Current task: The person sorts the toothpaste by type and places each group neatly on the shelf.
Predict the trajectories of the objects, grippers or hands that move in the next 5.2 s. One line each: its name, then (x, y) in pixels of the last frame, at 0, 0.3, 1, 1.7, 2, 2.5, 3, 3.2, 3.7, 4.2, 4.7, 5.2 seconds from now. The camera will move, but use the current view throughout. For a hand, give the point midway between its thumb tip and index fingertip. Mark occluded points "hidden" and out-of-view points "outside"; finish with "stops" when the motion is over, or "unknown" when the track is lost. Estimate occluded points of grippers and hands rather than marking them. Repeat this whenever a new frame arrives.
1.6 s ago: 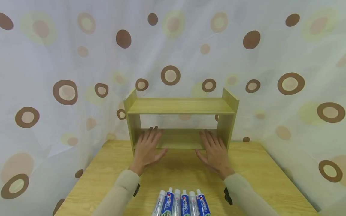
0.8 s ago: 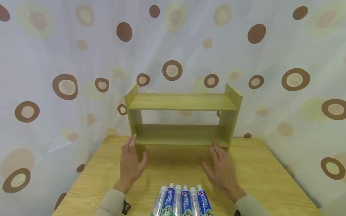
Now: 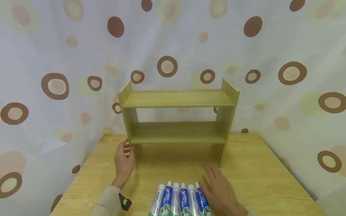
blue and green toothpaste tube: (204, 205) (204, 205) (204, 205) (203, 204) (204, 205) (204, 204) (204, 204) (203, 201) (204, 187) (205, 167) (214, 149) (220, 127)
right hand: (204, 169) (202, 172) (201, 182) (200, 188) (200, 191) (200, 195) (200, 193) (200, 188) (199, 170) (201, 150) (209, 134) (214, 112)

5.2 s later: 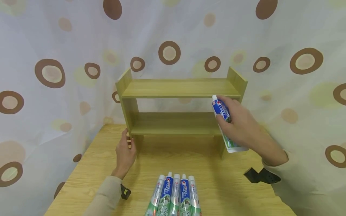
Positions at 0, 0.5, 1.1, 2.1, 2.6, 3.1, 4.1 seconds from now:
blue and green toothpaste tube: (226, 124) (224, 108) (216, 95) (214, 85) (212, 85) (212, 84) hidden
right hand: (219, 105) (214, 93) (210, 83) (212, 78) (213, 77) (213, 77) (197, 81)

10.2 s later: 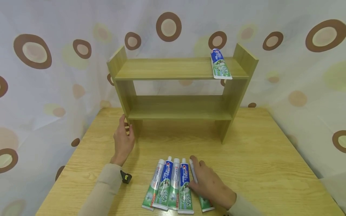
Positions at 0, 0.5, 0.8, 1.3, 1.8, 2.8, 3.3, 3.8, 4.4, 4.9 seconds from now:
silver and green toothpaste tube: (198, 186) (201, 178) (204, 171) (206, 159) (204, 149) (206, 134) (208, 124) (208, 119) (208, 114) (207, 111)
right hand: (194, 167) (196, 160) (199, 153) (200, 142) (199, 133) (201, 119) (204, 111) (206, 106) (205, 102) (207, 101)

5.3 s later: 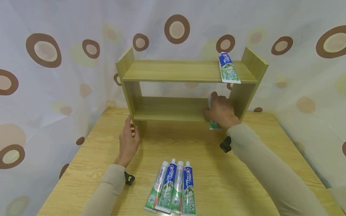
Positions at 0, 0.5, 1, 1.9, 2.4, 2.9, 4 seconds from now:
right hand: (212, 104) (213, 104) (213, 102) (215, 102) (213, 101) (198, 120) (191, 149)

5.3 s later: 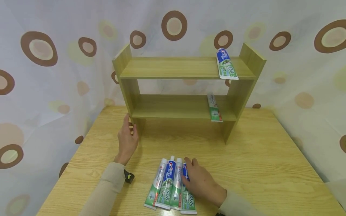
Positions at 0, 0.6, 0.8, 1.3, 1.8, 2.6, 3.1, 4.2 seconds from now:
blue and green toothpaste tube: (188, 187) (189, 187) (189, 187) (191, 183) (194, 177) (196, 162) (195, 149) (199, 125)
right hand: (186, 165) (186, 167) (186, 167) (187, 165) (189, 160) (191, 146) (190, 133) (194, 108)

